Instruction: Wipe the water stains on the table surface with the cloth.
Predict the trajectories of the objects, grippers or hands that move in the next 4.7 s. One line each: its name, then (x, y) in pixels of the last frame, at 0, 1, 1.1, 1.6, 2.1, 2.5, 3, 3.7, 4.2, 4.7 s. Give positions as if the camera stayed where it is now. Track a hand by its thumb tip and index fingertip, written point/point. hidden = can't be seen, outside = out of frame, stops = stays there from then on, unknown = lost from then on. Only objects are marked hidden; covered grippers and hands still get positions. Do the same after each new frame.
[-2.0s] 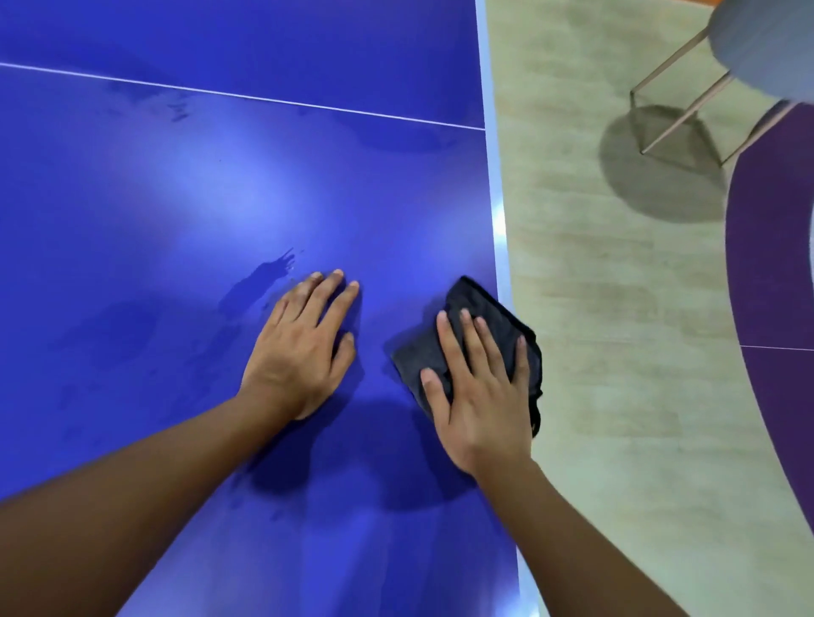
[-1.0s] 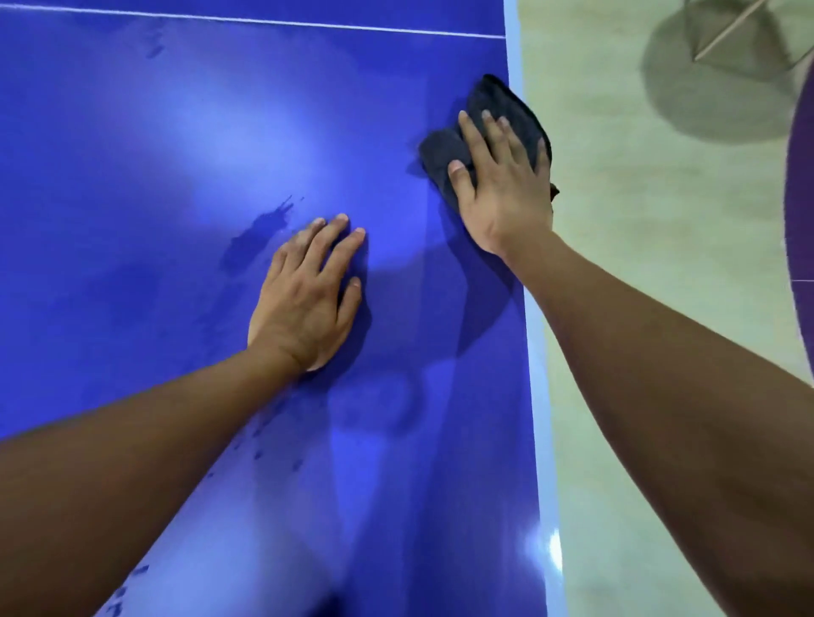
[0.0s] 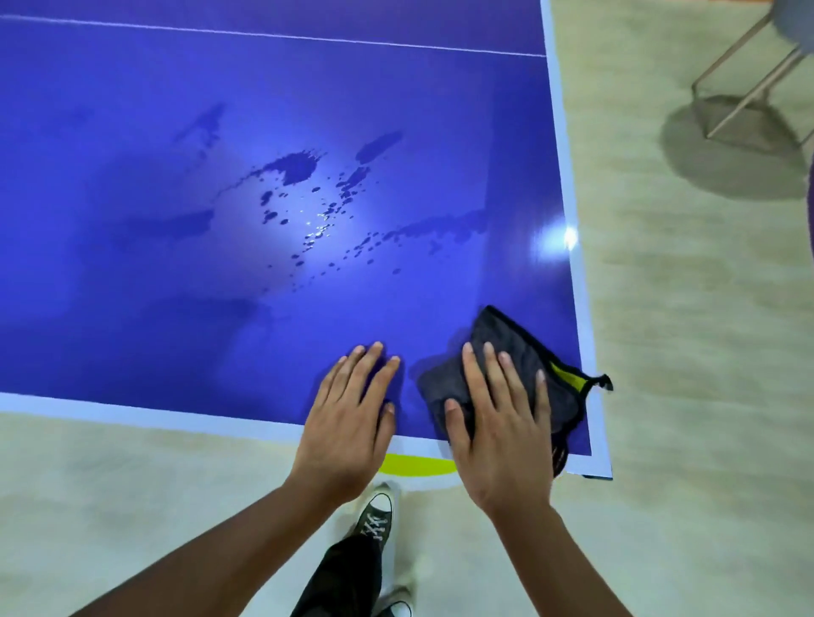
dark gray cloth with yellow underside: (502, 388) (485, 113) (489, 89) (495, 46) (449, 111) (423, 222) (384, 366) (381, 195) (424, 63) (405, 41)
left hand: (387, 404)/(389, 362) (375, 103)/(375, 89) (376, 105)/(375, 90) (374, 103)/(376, 88) (370, 108)/(370, 91) (331, 270)/(337, 239) (276, 395)/(291, 353) (283, 144)/(290, 127) (290, 110)/(294, 92) (294, 112)/(296, 91)
right hand: (458, 399)/(480, 349) (456, 117)/(469, 90) (462, 95)/(474, 69) (471, 49)/(482, 29) (423, 125)/(425, 99) (390, 238)/(395, 203) (338, 389)/(349, 338) (350, 209)/(359, 174) (398, 64)/(413, 42) (382, 45)/(393, 26)

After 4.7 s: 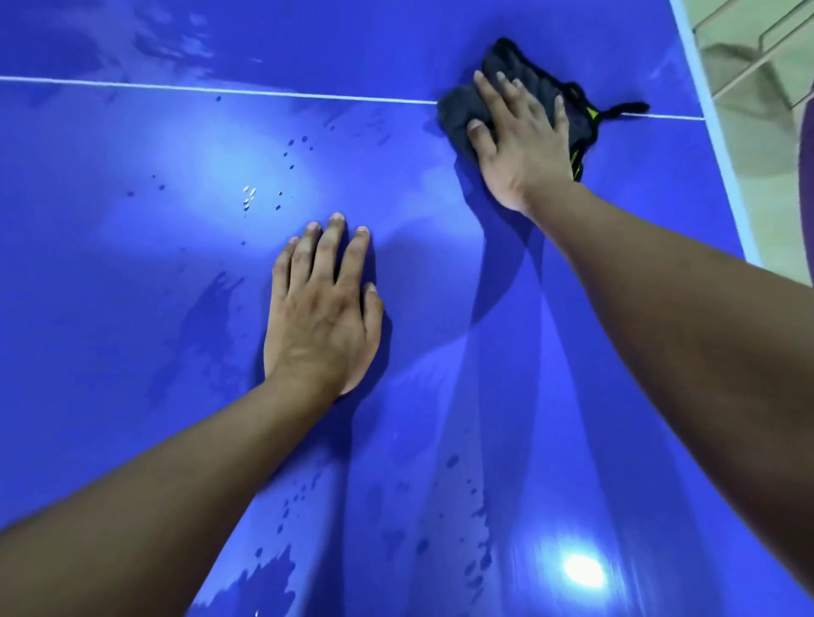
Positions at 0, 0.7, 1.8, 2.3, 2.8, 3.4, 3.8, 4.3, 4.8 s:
dark gray cloth with yellow underside: (516, 112) (489, 439) outside (409, 279) (390, 95) (306, 254) (263, 551) outside outside
left hand: (365, 287)/(353, 234) (336, 521)/(335, 465) outside (126, 363)/(123, 302) (129, 356)/(123, 294) (121, 356)/(123, 295) outside/(15, 539) outside outside
right hand: (480, 121)/(487, 76) (434, 454)/(440, 386) outside (362, 294)/(370, 233) (348, 100)/(359, 51) (261, 280)/(255, 217) (202, 595)/(196, 509) outside outside

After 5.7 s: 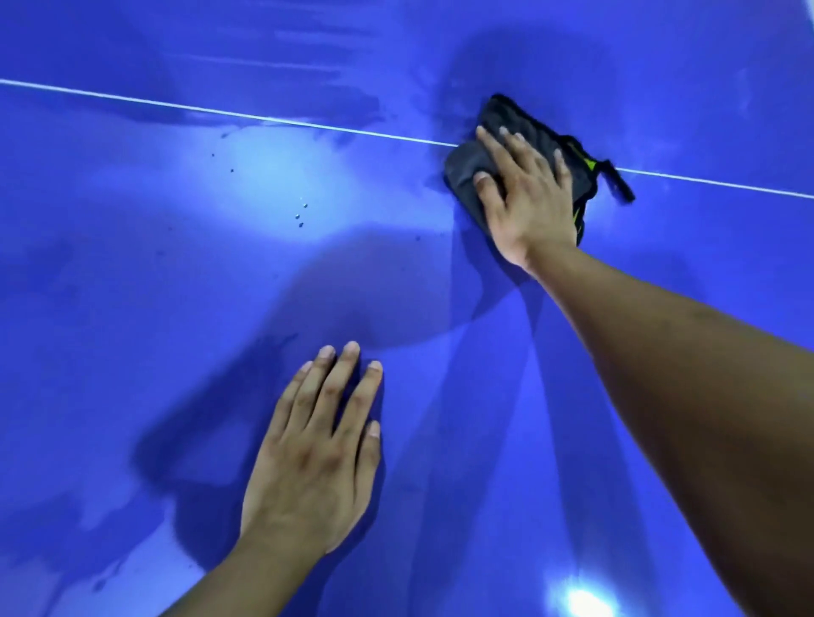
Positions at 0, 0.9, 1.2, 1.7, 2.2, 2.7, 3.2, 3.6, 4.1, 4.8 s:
dark gray cloth with yellow underside: (519, 170) (432, 479) outside outside (550, 485) (503, 245) (561, 207) outside outside (440, 310)
left hand: (365, 419)/(364, 363) (295, 512)/(329, 454) outside outside (391, 503)/(409, 458) (474, 418)/(480, 368) (611, 413)/(597, 368) (659, 426)/(635, 384) (556, 446)/(521, 393) (441, 536)/(407, 475)
right hand: (486, 174)/(490, 129) (379, 499)/(390, 426) outside outside (499, 483)/(531, 414) (465, 256)/(463, 200) (530, 215)/(530, 163) outside (806, 242)/outside (400, 336)/(395, 274)

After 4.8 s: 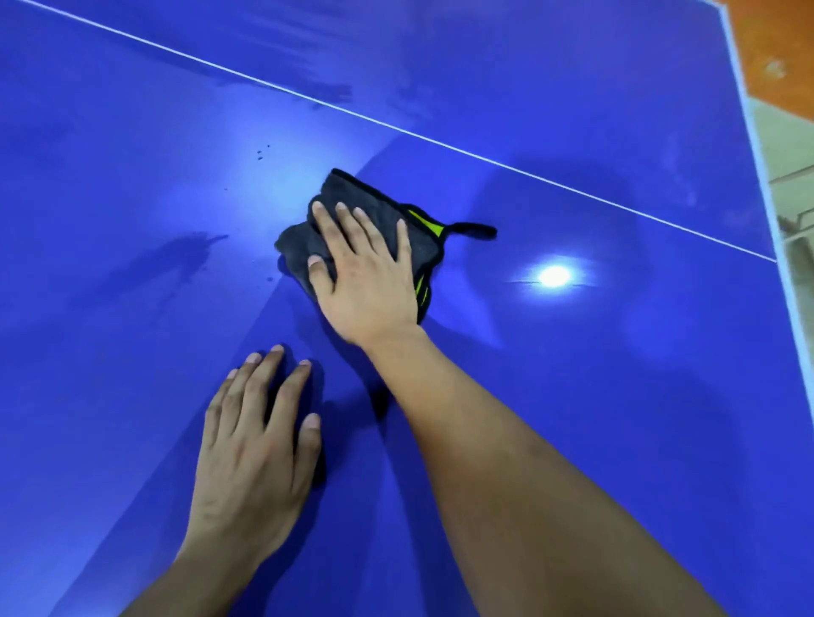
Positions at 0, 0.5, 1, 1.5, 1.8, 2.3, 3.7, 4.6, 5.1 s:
dark gray cloth with yellow underside: (362, 244) (626, 332) (811, 410) (690, 430) (490, 374) (305, 373) (718, 571) (229, 537) outside
left hand: (305, 416)/(295, 371) (505, 478)/(482, 420) (554, 491)/(529, 433) (366, 609)/(363, 533) outside/(290, 581) outside/(321, 591) outside outside outside
right hand: (322, 256)/(328, 204) (590, 325)/(614, 284) (786, 388)/outside (655, 415)/(688, 381) (448, 375)/(483, 327) (258, 405)/(271, 340) (679, 560)/(708, 506) (162, 580)/(183, 494) outside/(636, 591)

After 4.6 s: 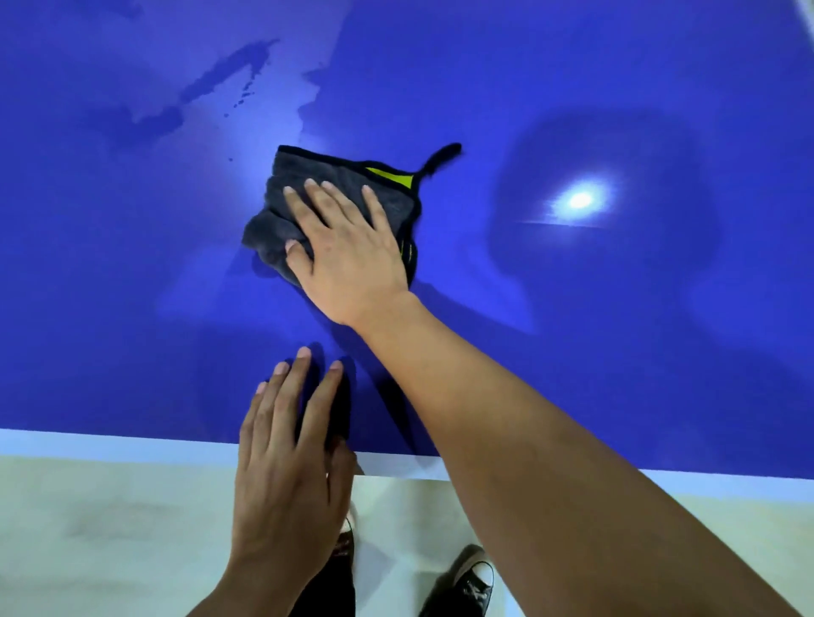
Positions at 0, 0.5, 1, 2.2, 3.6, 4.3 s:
dark gray cloth with yellow underside: (336, 219) (699, 266) outside (271, 350) outside outside
left hand: (334, 436)/(333, 368) (510, 490)/(508, 421) (525, 491)/(512, 422) (226, 523)/(210, 461) (745, 425)/(722, 375) (609, 455)/(595, 390)
right hand: (296, 241)/(296, 188) (657, 277)/(673, 228) outside (222, 383)/(226, 318) outside outside

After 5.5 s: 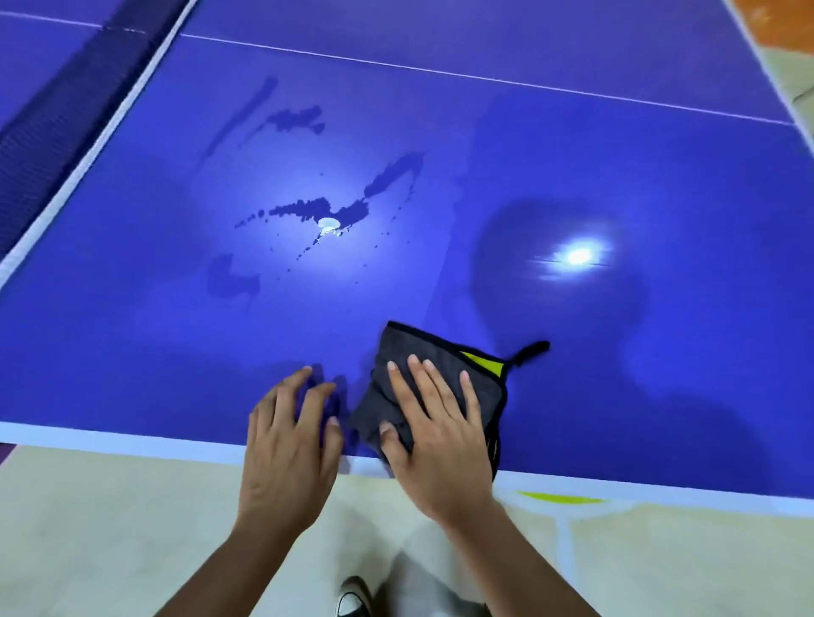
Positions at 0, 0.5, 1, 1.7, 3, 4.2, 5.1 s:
dark gray cloth with yellow underside: (434, 398) (475, 266) (479, 112) (453, 121) (359, 375) (422, 67) (356, 173)
left hand: (329, 420)/(324, 395) (373, 319)/(370, 297) (350, 249)/(336, 223) (342, 247)/(336, 221) (253, 412)/(273, 385) (321, 158)/(329, 143) (283, 176)/(292, 161)
right hand: (392, 420)/(400, 365) (442, 275)/(456, 238) (453, 119)/(459, 97) (430, 130)/(431, 106) (323, 391)/(321, 346) (401, 73)/(403, 57) (331, 186)/(328, 159)

